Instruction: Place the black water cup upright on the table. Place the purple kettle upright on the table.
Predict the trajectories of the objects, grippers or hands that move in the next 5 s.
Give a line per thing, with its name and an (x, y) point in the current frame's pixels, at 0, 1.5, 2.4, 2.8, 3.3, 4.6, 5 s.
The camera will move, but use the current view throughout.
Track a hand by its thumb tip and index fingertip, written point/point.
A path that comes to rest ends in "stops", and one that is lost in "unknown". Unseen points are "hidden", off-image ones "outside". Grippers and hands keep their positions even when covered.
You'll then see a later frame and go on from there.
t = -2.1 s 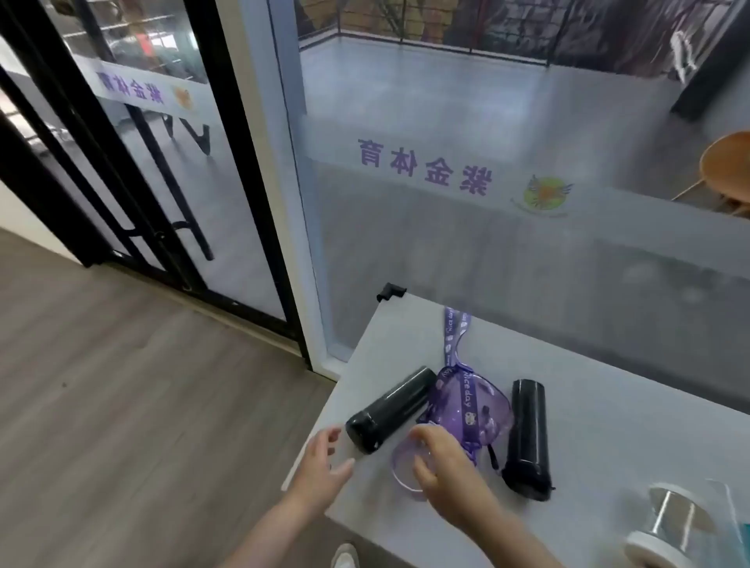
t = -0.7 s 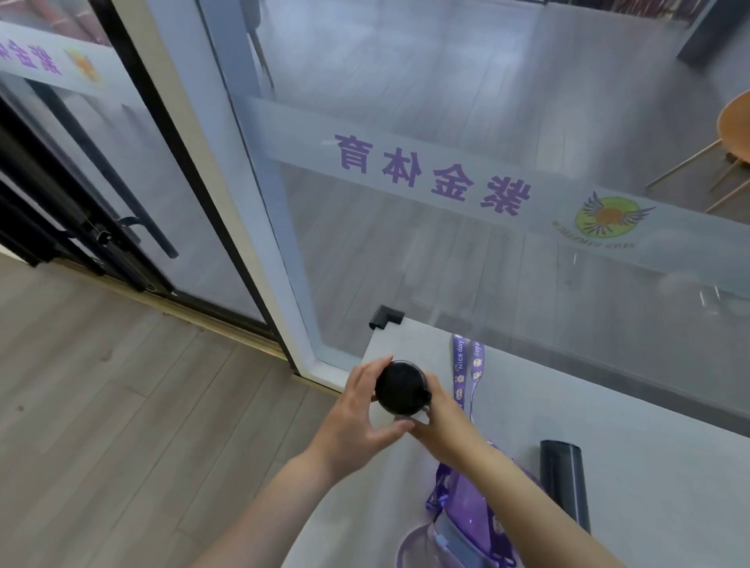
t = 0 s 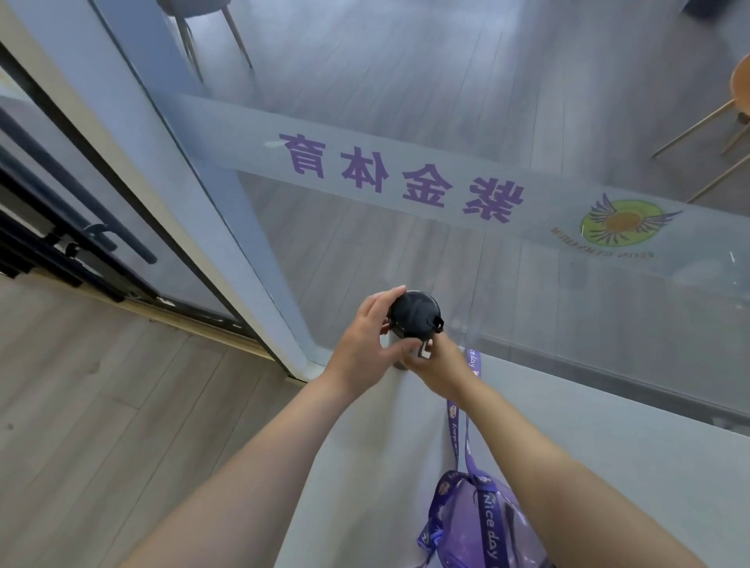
purple kettle with strap: (483, 527) (483, 527) outside outside outside (489, 465) (490, 384)
left hand: (414, 340)/(403, 289) (361, 548)/(377, 528) outside outside outside (487, 515)/(441, 436) (492, 423)/(447, 356)
right hand: (399, 352)/(407, 325) outside/(510, 567) outside outside outside (499, 517)/(539, 451) (491, 414)/(530, 362)

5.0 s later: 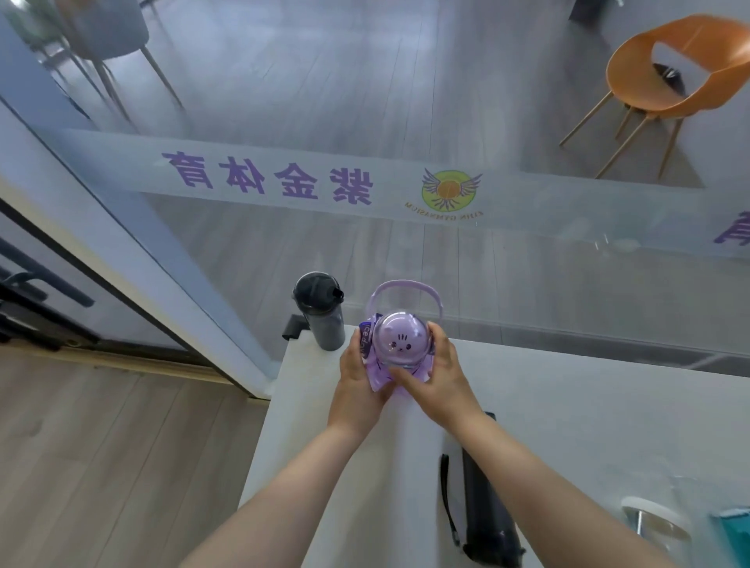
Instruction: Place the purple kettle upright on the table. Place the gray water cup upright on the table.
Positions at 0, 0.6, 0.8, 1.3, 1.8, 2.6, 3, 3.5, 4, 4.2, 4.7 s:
purple kettle with strap: (398, 349) (395, 346) (394, 340) (393, 334) stops
dark gray water cup with wrist strap: (487, 509) (487, 509) (487, 509) (487, 509) (487, 509) (506, 509) (549, 549) outside outside outside (593, 488)
left hand: (402, 380)/(358, 330) (401, 372)/(358, 323) (402, 361)/(365, 318) (394, 352)/(366, 312) (397, 355)/(360, 314) (469, 539)/(464, 505) outside/(508, 539) outside/(567, 550) (593, 539)/(581, 506) (578, 547)/(544, 491) (558, 502)/(553, 454)
right hand: (389, 368)/(421, 321) (404, 344)/(421, 319) (404, 339)/(425, 309) (404, 339)/(423, 314) (410, 348)/(426, 315) (514, 560)/(517, 507) outside/(539, 535) outside/(596, 556) outside/(618, 501) outside/(633, 524) (562, 501)/(586, 438)

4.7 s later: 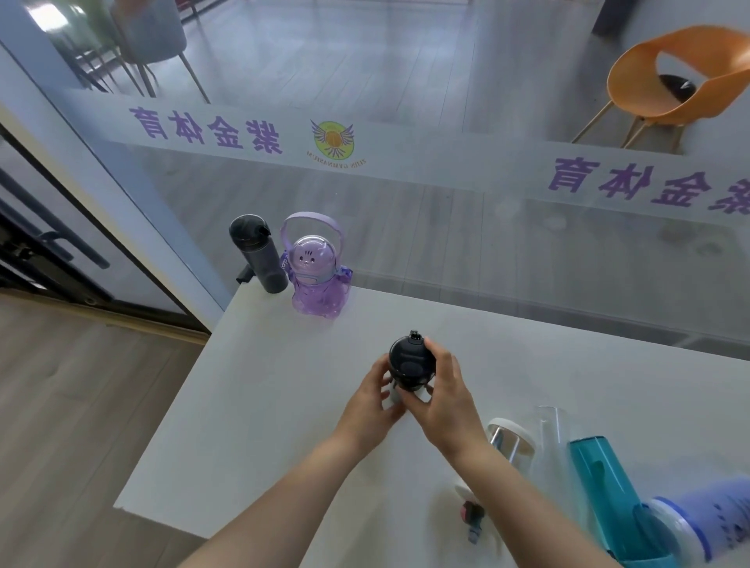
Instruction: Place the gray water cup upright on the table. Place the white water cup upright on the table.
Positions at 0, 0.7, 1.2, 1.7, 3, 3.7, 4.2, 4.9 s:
dark gray water cup with wrist strap: (410, 367) (386, 276) (384, 273) (383, 275) (379, 281) stops
white water cup with straw: (505, 451) hidden hidden hidden (490, 468) (491, 485) (499, 504) (503, 486)
left hand: (407, 397)/(404, 355) (377, 289)/(388, 281) (384, 292)/(385, 267) (379, 297)/(379, 268) (474, 502)/(462, 465) (463, 515)/(469, 485) (485, 501)/(486, 492) (500, 508)/(487, 483)
right hand: (399, 386)/(424, 338) (373, 285)/(398, 251) (372, 280)/(397, 245) (377, 286)/(394, 245) (531, 537)/(526, 479) (512, 544)/(520, 488) (530, 520)/(522, 488) (544, 482)/(541, 476)

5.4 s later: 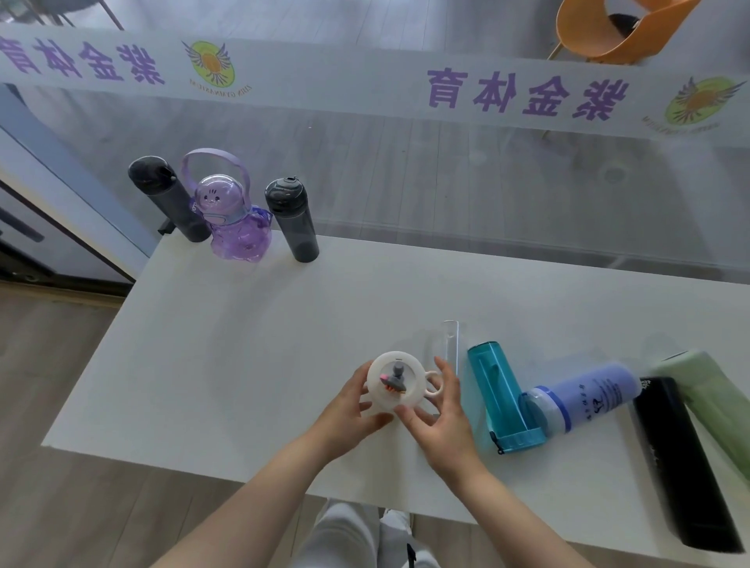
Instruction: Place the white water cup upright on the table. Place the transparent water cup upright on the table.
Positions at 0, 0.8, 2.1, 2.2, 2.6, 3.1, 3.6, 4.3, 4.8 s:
white water cup with straw: (396, 382) (374, 260) (360, 232) stops
transparent cup with gray lid: (449, 351) (449, 351) (449, 351) (449, 351) (449, 351) (449, 351) (475, 397) (497, 389) (472, 324)
left hand: (393, 413)/(387, 364) (374, 281)/(366, 248) (351, 255)/(342, 229) (348, 260)/(338, 235) (377, 327)/(379, 314) (447, 419)/(435, 382) (440, 425)/(447, 390) (476, 396)/(467, 350) (465, 348)/(459, 317)
right hand: (396, 405)/(430, 359) (376, 265)/(383, 239) (364, 227)/(381, 205) (372, 232)/(387, 208) (434, 332)/(438, 303) (456, 434)/(472, 387) (454, 441)/(481, 389) (485, 413)/(507, 363) (470, 333)/(482, 291)

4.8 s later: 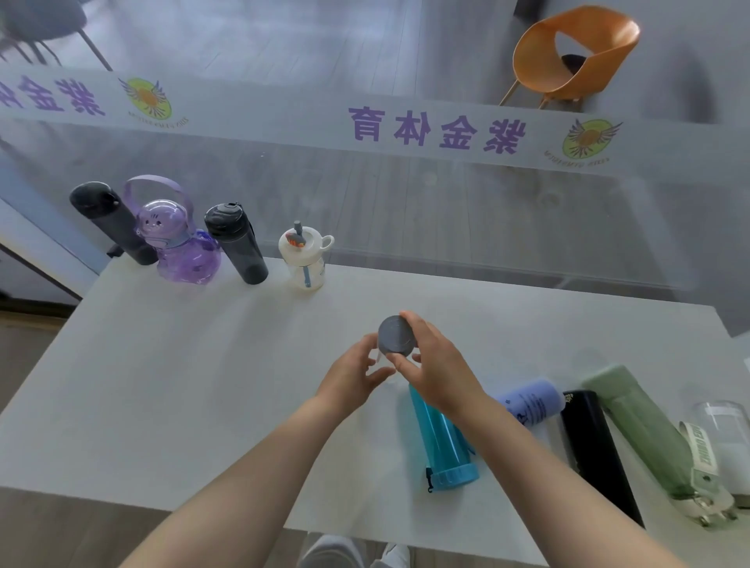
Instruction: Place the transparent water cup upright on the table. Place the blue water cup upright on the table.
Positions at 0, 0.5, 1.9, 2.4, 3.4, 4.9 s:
transparent cup with gray lid: (395, 342) (376, 285) (366, 255) stops
teal blue water cup: (443, 443) (443, 443) (443, 443) (443, 443) (438, 435) (419, 317)
left hand: (393, 366)/(389, 336) (372, 306)/(370, 286) (361, 304)/(348, 276) (408, 428)/(412, 391) (425, 471)/(428, 423) (416, 333)/(402, 309)
right hand: (388, 351)/(402, 310) (370, 281)/(384, 249) (408, 283)/(415, 243) (487, 436)/(481, 414) (460, 486)/(480, 437) (414, 320)/(432, 288)

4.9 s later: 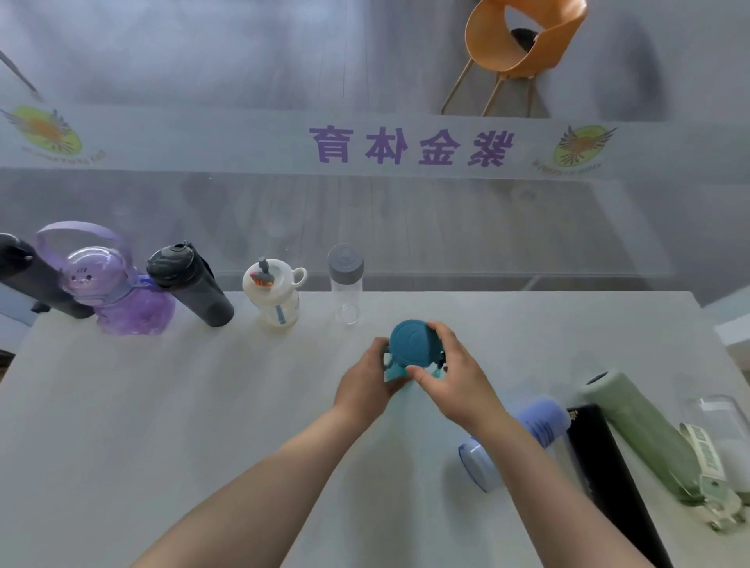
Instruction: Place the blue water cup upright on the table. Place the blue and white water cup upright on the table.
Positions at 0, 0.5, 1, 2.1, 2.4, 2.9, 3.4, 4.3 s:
teal blue water cup: (412, 350) (416, 296) (415, 283) stops
blue and white water cup: (524, 436) (524, 436) (524, 436) (524, 436) (517, 455) (517, 459) (534, 458) (564, 434)
left hand: (412, 372)/(393, 346) (419, 318)/(400, 297) (419, 305)/(399, 285) (433, 415)/(415, 388) (480, 494)/(450, 443) (505, 507)/(471, 452) (531, 496)/(506, 439) (590, 463)/(561, 401)
right hand: (410, 365)/(426, 324) (421, 303)/(428, 265) (422, 287)/(427, 250) (517, 409)/(501, 375) (540, 459)/(515, 413) (543, 500)/(519, 441) (539, 481)/(534, 425) (546, 464)/(547, 414)

